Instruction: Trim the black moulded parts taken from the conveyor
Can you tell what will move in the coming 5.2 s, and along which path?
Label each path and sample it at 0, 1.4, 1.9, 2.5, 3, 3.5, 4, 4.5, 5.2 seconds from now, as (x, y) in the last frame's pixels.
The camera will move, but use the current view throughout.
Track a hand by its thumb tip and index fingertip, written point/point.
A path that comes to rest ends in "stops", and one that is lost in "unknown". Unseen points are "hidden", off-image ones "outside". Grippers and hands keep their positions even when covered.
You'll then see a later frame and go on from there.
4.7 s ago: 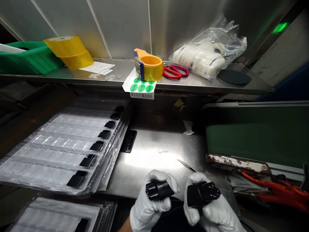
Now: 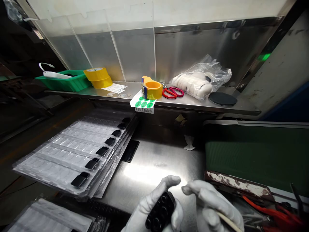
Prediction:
black moulded plastic part: (160, 212) (138, 203) (129, 224) outside outside outside outside outside outside
black moulded plastic part: hidden (157, 205) outside outside outside outside outside outside outside
left hand: (165, 181)/(180, 185) (142, 203)/(144, 200) (131, 221)/(141, 226) outside outside outside outside outside outside

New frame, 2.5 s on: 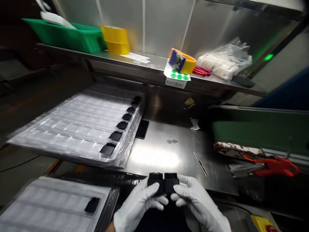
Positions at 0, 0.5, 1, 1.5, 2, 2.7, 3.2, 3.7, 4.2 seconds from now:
black moulded plastic part: (155, 183) (145, 221) (160, 217) (155, 227) (155, 229) (163, 207) (160, 198) (158, 190) (175, 204)
black moulded plastic part: (171, 183) (167, 216) (184, 217) (180, 228) (183, 231) (189, 213) (181, 164) (178, 165) (178, 165)
slim trimming knife: (200, 163) (200, 163) (200, 163) (200, 163) (200, 163) (200, 163) (200, 163) (194, 159) (205, 195)
left hand: (161, 183)/(163, 184) (155, 219)/(153, 194) (164, 211)/(164, 182) (160, 216)/(159, 187) (166, 219)/(168, 213) (172, 213)/(175, 210) unknown
right hand: (171, 190)/(167, 181) (169, 216)/(166, 188) (184, 215)/(183, 193) (178, 226)/(177, 201) outside/(181, 207) (187, 217)/(184, 199) (179, 161)/(180, 160) (198, 157)/(198, 157) (211, 206)/(196, 181)

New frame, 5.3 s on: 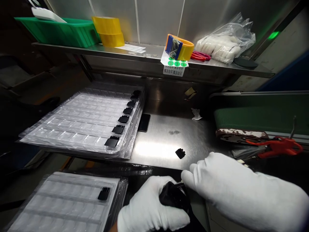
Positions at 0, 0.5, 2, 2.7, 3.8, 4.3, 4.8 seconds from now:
black moulded plastic part: (180, 153) (180, 153) (180, 153) (180, 153) (182, 147) hidden hidden
slim trimming knife: (186, 183) (184, 178) (193, 194) (208, 168) (201, 145) stops
left hand: (183, 228)/(178, 212) (183, 228)/(179, 214) (193, 213)/(186, 190) (192, 213)/(187, 185) unknown
right hand: (210, 184)/(197, 195) (196, 176)/(196, 184) (187, 195)/(187, 184) (201, 165)/(204, 179) (179, 150)/(181, 140) (278, 218)/(276, 215) outside

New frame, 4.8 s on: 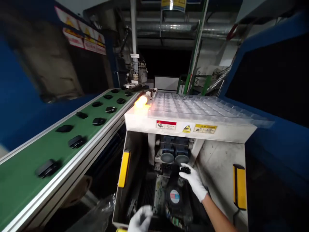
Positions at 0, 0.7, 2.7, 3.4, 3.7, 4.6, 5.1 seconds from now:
black moulded plastic part: hidden hidden hidden outside (141, 218) (168, 166) hidden
black moulded plastic part: hidden hidden hidden outside (172, 209) hidden hidden
left hand: (157, 198)/(154, 194) (176, 171)/(175, 169) unknown
right hand: (182, 176)/(182, 167) (180, 176)/(179, 174) unknown

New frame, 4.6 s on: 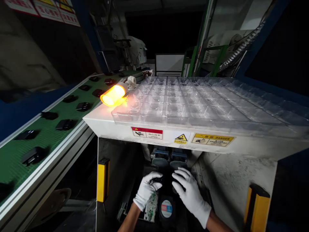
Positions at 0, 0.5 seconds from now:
left hand: (163, 183)/(161, 176) (161, 176)/(162, 177)
right hand: (173, 179)/(169, 171) (145, 169)/(151, 173)

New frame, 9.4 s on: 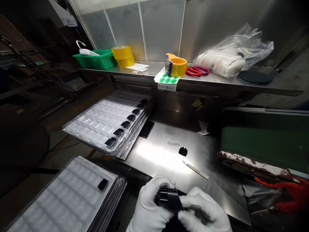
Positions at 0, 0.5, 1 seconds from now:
black moulded plastic part: (169, 198) (142, 178) (148, 166)
left hand: (182, 210)/(175, 195) (143, 192)/(145, 163) (148, 174)/(152, 161)

